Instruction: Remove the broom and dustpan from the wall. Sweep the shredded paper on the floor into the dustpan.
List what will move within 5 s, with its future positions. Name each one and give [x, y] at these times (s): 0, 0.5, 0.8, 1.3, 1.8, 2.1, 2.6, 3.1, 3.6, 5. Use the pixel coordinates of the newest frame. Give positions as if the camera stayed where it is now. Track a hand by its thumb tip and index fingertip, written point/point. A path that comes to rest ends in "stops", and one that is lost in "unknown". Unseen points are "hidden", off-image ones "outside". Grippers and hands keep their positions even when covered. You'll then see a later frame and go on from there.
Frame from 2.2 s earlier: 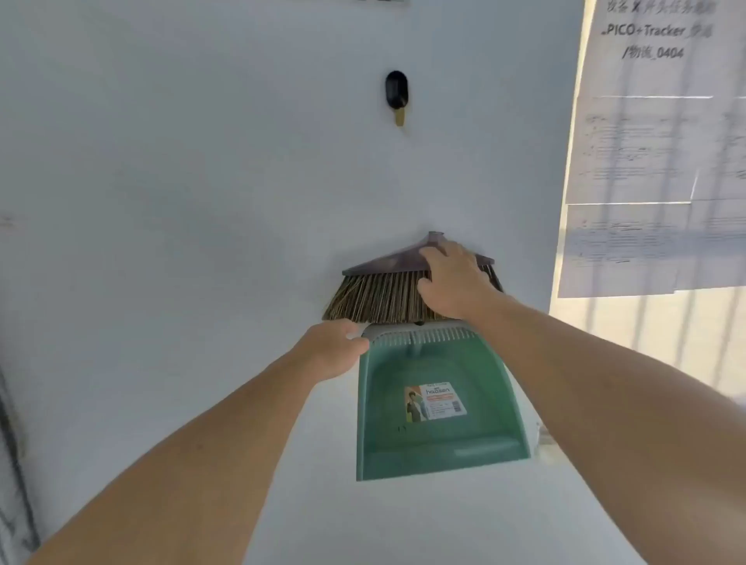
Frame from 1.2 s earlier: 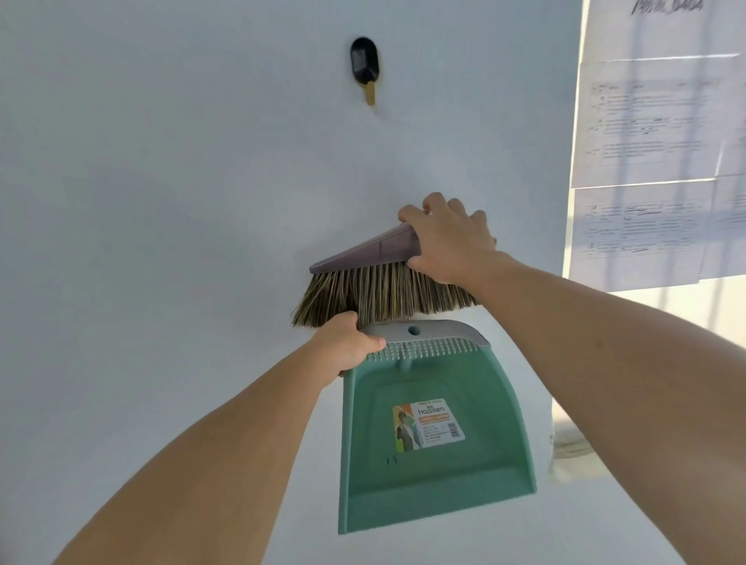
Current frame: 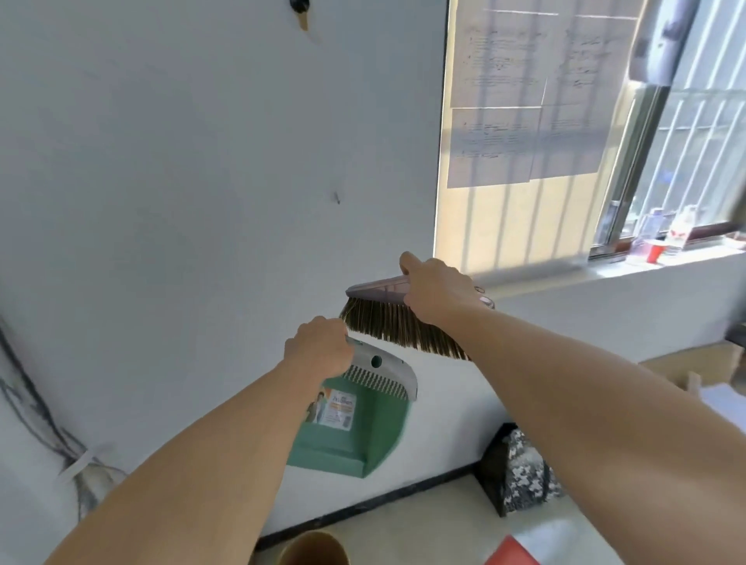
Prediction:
purple-grey broom head with brown bristles: [408, 312] [527, 463] outside outside outside outside outside outside outside outside
green dustpan with grey comb rim: [350, 410] outside outside outside outside outside outside outside outside outside
left hand: [342, 339]/[343, 343] [426, 500]/[430, 502] outside outside outside outside outside outside outside outside
right hand: [422, 289]/[411, 274] [528, 431]/[526, 422] [599, 545]/[602, 533] outside outside outside outside outside outside outside

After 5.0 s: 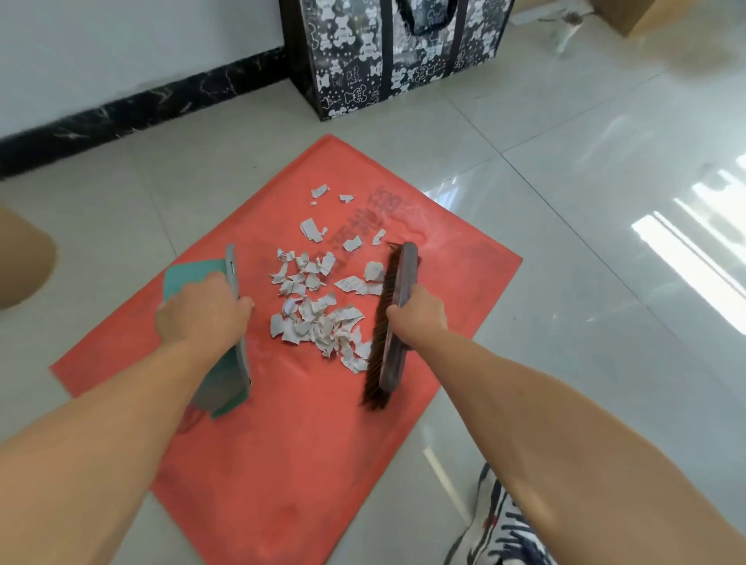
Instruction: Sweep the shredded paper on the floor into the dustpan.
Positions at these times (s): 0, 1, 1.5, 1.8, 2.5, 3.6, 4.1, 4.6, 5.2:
purple-grey broom head with brown bristles: [392, 323] [371, 173] [330, 226] [328, 202] [310, 256] [332, 296] [358, 281] [309, 309] [262, 317]
green dustpan with grey comb rim: [219, 338] [194, 285] [183, 288] [184, 292] [158, 322] [160, 328] [138, 344] [151, 372] [153, 376]
pile of shredded white paper: [326, 301] [321, 270] [314, 283] [310, 278] [311, 306] [297, 333] [286, 339] [278, 339] [231, 345]
left hand: [241, 294]/[219, 298] [197, 249]/[180, 265] [179, 252]/[162, 269] [179, 253]/[161, 271] [150, 283]/[132, 304] [153, 284]/[135, 300] [79, 317]/[66, 332] [59, 384]/[65, 380] [65, 398]/[72, 383]
right hand: [397, 310]/[406, 302] [378, 182]/[375, 175] [341, 230]/[334, 228] [339, 210]/[336, 199] [322, 259]/[302, 248] [326, 292]/[328, 277] [353, 270]/[361, 253] [310, 299]/[316, 286] [265, 306]/[272, 288]

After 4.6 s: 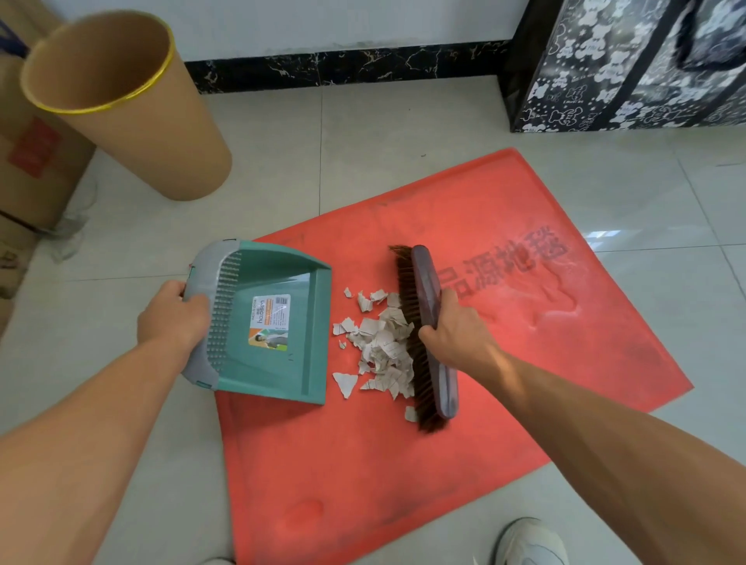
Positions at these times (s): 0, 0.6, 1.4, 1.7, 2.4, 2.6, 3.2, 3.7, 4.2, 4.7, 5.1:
purple-grey broom head with brown bristles: [425, 334] [376, 317] [364, 300] [441, 293] [403, 338] [380, 346] [415, 288] [362, 302] [373, 308] [438, 302] [409, 346]
green dustpan with grey comb rim: [263, 322] [261, 322] [263, 319] [264, 348] [315, 370] [311, 368] [279, 352] [276, 333] [273, 335] [249, 385] [298, 392]
pile of shredded white paper: [381, 347] [336, 329] [308, 326] [304, 345] [353, 358] [337, 361] [297, 344] [295, 326] [292, 330] [274, 381] [317, 385]
left hand: [196, 299]/[200, 296] [193, 309]/[202, 298] [196, 313]/[206, 299] [190, 346]/[201, 332] [247, 382]/[254, 370] [256, 377]/[263, 362] [210, 369]/[213, 355] [208, 349]/[210, 337] [207, 350]/[211, 337] [177, 383]/[185, 365] [229, 405]/[234, 389]
right hand: [431, 324]/[443, 314] [385, 309]/[397, 293] [377, 296]/[385, 266] [449, 288]/[456, 267] [404, 326]/[417, 303] [384, 331]/[393, 311] [426, 276]/[433, 245] [367, 287]/[367, 272] [384, 285]/[381, 264] [443, 291]/[445, 269] [413, 334]/[421, 315]

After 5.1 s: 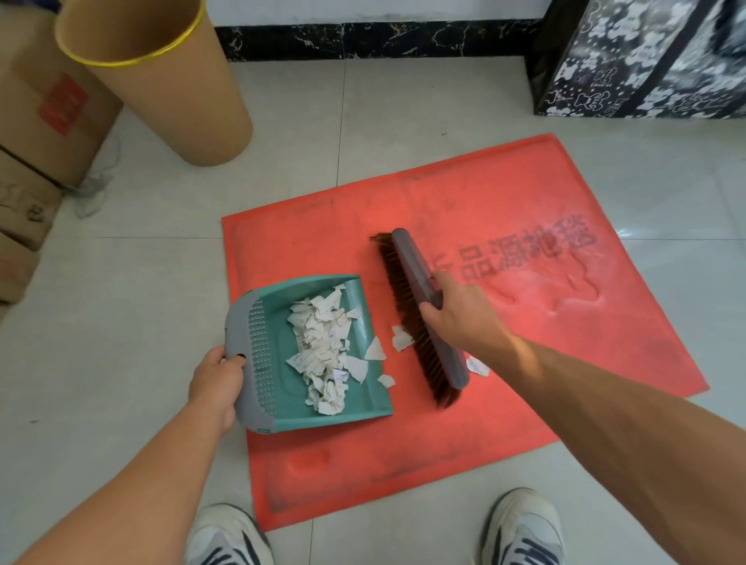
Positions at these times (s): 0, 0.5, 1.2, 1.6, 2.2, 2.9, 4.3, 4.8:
purple-grey broom head with brown bristles: [421, 315] [394, 311] [438, 321] [396, 329] [456, 291] [425, 324] [404, 280] [402, 215]
green dustpan with grey comb rim: [309, 354] [320, 343] [299, 340] [323, 349] [322, 345] [328, 352] [281, 315] [178, 187]
pile of shredded white paper: [326, 351] [342, 338] [317, 336] [344, 343] [338, 343] [346, 351] [298, 309] [204, 163]
left hand: [243, 360]/[248, 346] [261, 348]/[268, 337] [230, 339]/[238, 327] [268, 360]/[276, 346] [259, 345]/[265, 329] [265, 348]/[275, 336] [218, 341]/[219, 327] [120, 247]/[112, 228]
right hand: [425, 303]/[434, 285] [408, 284]/[409, 263] [438, 311]/[444, 286] [405, 315]/[411, 299] [473, 275]/[477, 257] [437, 310]/[446, 293] [423, 268]/[424, 244] [416, 188]/[414, 177]

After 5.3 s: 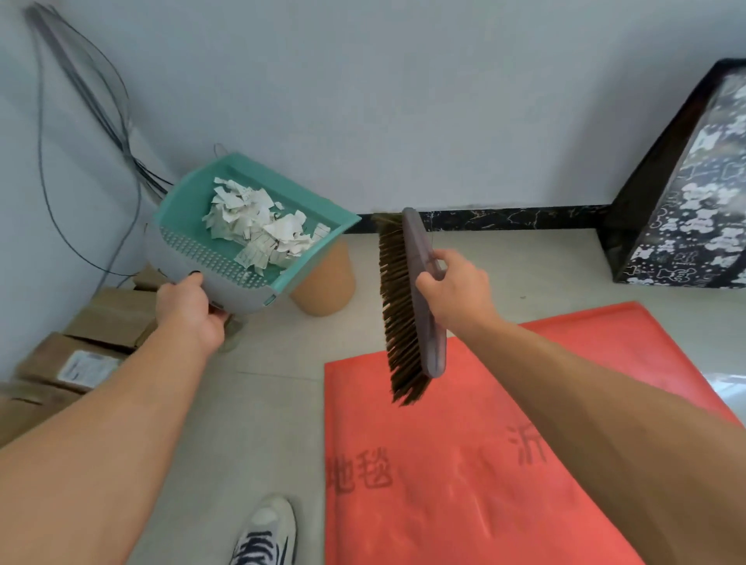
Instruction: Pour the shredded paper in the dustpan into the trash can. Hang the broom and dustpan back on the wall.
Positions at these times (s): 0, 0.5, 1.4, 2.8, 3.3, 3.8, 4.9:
purple-grey broom head with brown bristles: [411, 303] [317, 242] [280, 214] hidden hidden hidden hidden
green dustpan with grey comb rim: [247, 233] [212, 204] [235, 174] hidden hidden hidden hidden
pile of shredded white paper: [262, 227] [192, 201] [227, 154] [227, 154] hidden hidden hidden
left hand: [203, 277]/[194, 268] [168, 205]/[164, 204] [210, 149]/[208, 149] unknown
right hand: [425, 271]/[426, 254] [323, 207]/[339, 193] [292, 179]/[308, 181] unknown

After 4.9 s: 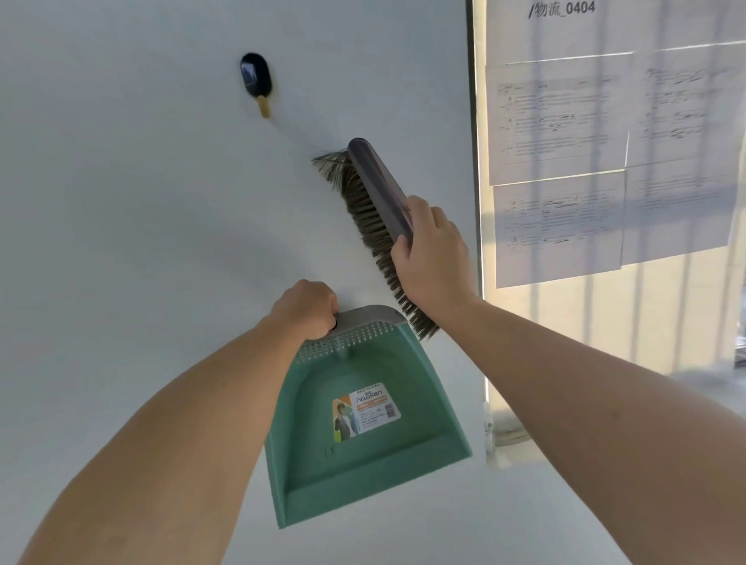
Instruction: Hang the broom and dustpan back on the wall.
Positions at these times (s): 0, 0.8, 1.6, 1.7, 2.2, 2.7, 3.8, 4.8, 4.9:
purple-grey broom head with brown bristles: [385, 233] [382, 242] [369, 241] [365, 241] [359, 234] [304, 264] [317, 288] [315, 298] [314, 298]
green dustpan with grey comb rim: [364, 412] [361, 426] [352, 428] stops
left hand: [323, 319]/[333, 319] [336, 322]/[347, 329] [324, 322]/[338, 325] [326, 324]/[336, 326] [298, 307]/[301, 278] [231, 256]/[183, 173] [263, 290]/[256, 273] [261, 313]/[253, 279] [257, 312]/[246, 279]
right hand: [401, 232]/[406, 202] [396, 243]/[401, 213] [389, 250]/[392, 221] [385, 249]/[388, 219] [379, 226]/[381, 184] [306, 235]/[271, 202] [367, 267]/[360, 242] [373, 292]/[368, 253] [375, 295]/[369, 253]

